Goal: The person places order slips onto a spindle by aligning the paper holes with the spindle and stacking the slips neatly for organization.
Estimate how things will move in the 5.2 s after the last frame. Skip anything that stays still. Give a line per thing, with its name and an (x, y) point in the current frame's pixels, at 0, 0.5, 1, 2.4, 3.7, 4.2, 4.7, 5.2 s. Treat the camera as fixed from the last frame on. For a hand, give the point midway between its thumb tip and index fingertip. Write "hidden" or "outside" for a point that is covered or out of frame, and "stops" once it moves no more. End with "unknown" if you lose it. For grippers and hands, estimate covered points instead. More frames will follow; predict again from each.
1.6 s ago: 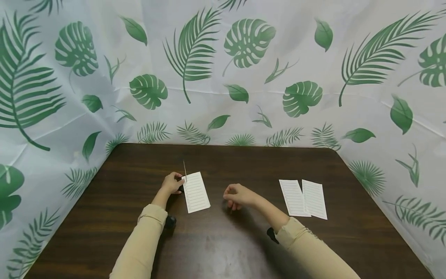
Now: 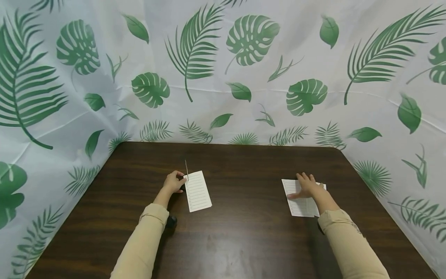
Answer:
white lined order slip: (298, 198) (290, 198) (289, 197) (281, 191) (275, 183) (274, 189) (269, 183) (252, 177)
right hand: (300, 186) (293, 189) (293, 192) (293, 190) (285, 192) (289, 195) (284, 191) (267, 186)

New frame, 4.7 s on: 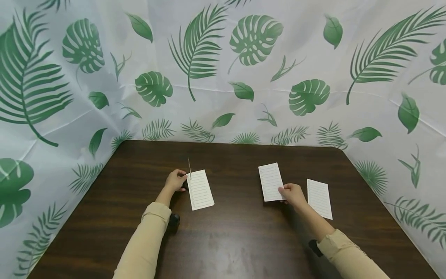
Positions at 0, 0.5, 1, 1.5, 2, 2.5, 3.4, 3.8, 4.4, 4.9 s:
white lined order slip: (271, 182) (254, 176) (242, 174) (225, 166) (208, 165) (200, 164) (197, 165) stops
left hand: (195, 174) (189, 174) (189, 172) (189, 162) (194, 148) (197, 153) stops
right hand: (286, 190) (270, 185) (257, 181) (240, 174) (224, 172) (216, 171) (213, 172) stops

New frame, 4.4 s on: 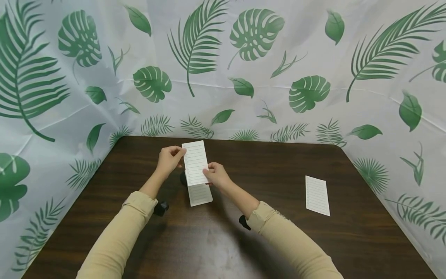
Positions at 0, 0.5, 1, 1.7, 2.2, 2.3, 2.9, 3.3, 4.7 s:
white lined order slip: (195, 163) (195, 163) (197, 168) (197, 176) (197, 181) (197, 181) (197, 184) stops
left hand: (194, 151) (193, 152) (194, 157) (194, 163) (194, 167) (194, 168) (193, 172) stops
right hand: (211, 170) (211, 171) (211, 175) (215, 182) (215, 187) (216, 188) (217, 190) (218, 191) (225, 193)

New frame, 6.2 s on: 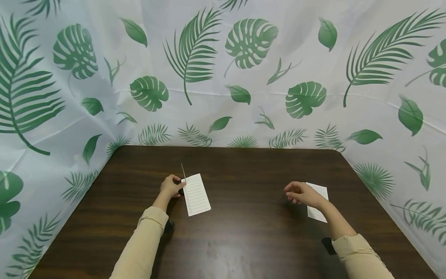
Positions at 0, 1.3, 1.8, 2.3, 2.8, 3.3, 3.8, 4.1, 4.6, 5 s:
white lined order slip: (317, 201) hidden (317, 201) (318, 199) (316, 188) (319, 182) (314, 182) (313, 182) (303, 171) (286, 169)

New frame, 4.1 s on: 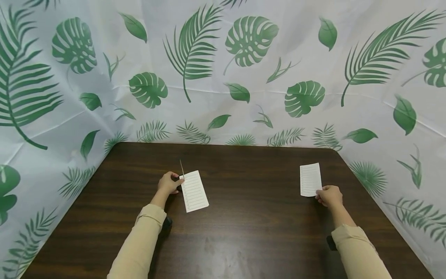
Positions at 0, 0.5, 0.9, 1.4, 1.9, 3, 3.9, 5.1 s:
white lined order slip: (310, 180) (301, 169) (284, 167) (263, 169) (239, 165) (198, 166) (190, 166) (190, 167)
left hand: (189, 179) (188, 178) (188, 178) (187, 176) (186, 176) (190, 149) (189, 155) (189, 156)
right hand: (326, 193) (315, 184) (297, 181) (277, 182) (256, 178) (217, 179) (207, 180) (207, 180)

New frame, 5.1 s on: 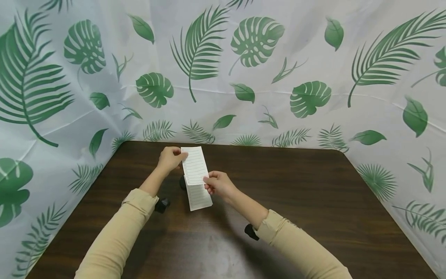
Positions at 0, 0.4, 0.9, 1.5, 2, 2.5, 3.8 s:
white lined order slip: (194, 166) (195, 165) (197, 171) (197, 176) (197, 179) (198, 183) hidden
left hand: (194, 155) (194, 153) (195, 158) (195, 162) (195, 165) (194, 168) unknown
right hand: (211, 179) (211, 180) (213, 184) (214, 188) (215, 193) (216, 197) unknown

